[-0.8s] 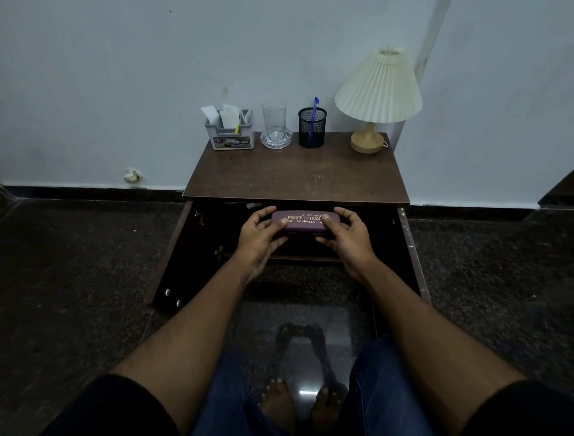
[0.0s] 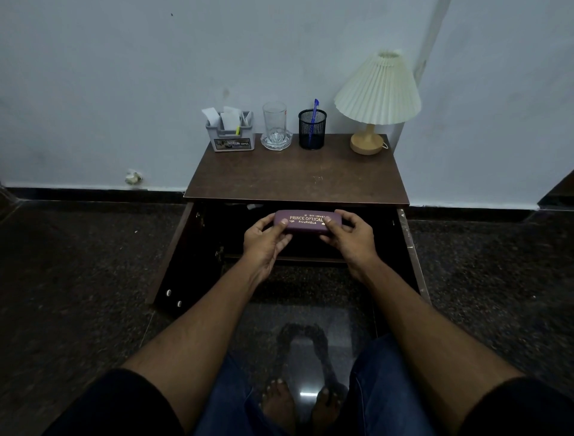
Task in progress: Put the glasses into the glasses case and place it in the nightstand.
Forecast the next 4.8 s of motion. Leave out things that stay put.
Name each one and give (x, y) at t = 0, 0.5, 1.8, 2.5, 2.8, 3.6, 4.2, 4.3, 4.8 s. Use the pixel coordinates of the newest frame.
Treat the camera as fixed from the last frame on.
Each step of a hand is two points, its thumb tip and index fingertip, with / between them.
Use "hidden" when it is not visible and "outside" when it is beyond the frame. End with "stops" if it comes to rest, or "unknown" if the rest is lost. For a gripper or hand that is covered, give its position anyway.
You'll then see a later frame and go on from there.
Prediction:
maroon glasses case: (308, 221) (312, 241) hidden hidden (334, 214) stops
brown wooden nightstand door: (184, 259) (184, 259) (184, 259) (184, 259) (184, 259) (198, 265) (219, 263) (223, 260) (239, 246)
brown wooden nightstand door: (404, 263) (404, 263) (404, 263) (404, 263) (404, 263) (403, 282) (369, 276) (361, 272) (348, 250)
left hand: (286, 222)/(280, 214) (288, 240)/(283, 236) (318, 223)/(319, 227) (305, 233)/(300, 226) (254, 240)/(257, 236) (168, 292)/(178, 296) (218, 282)/(220, 291) (228, 276)/(230, 287) (262, 251)/(263, 258)
right hand: (327, 219)/(334, 212) (335, 239)/(339, 237) (351, 209)/(354, 209) (348, 224)/(350, 223) (354, 234)/(352, 229) (425, 306)/(416, 319) (365, 298)/(366, 309) (355, 291)/(354, 304) (324, 262)/(325, 275)

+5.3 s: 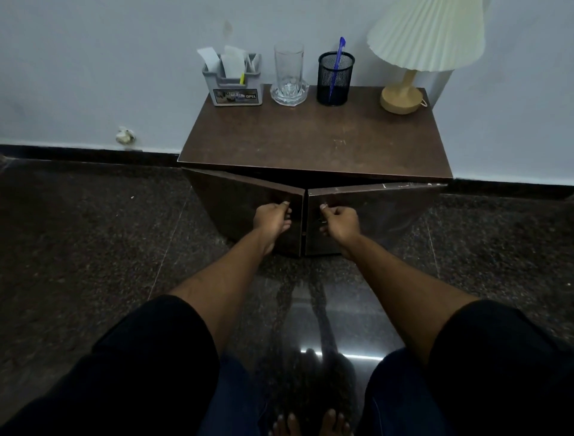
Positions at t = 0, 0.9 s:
left hand: (286, 204)/(290, 211) (289, 184)/(287, 198)
right hand: (322, 206)/(320, 218) (317, 191)/(318, 201)

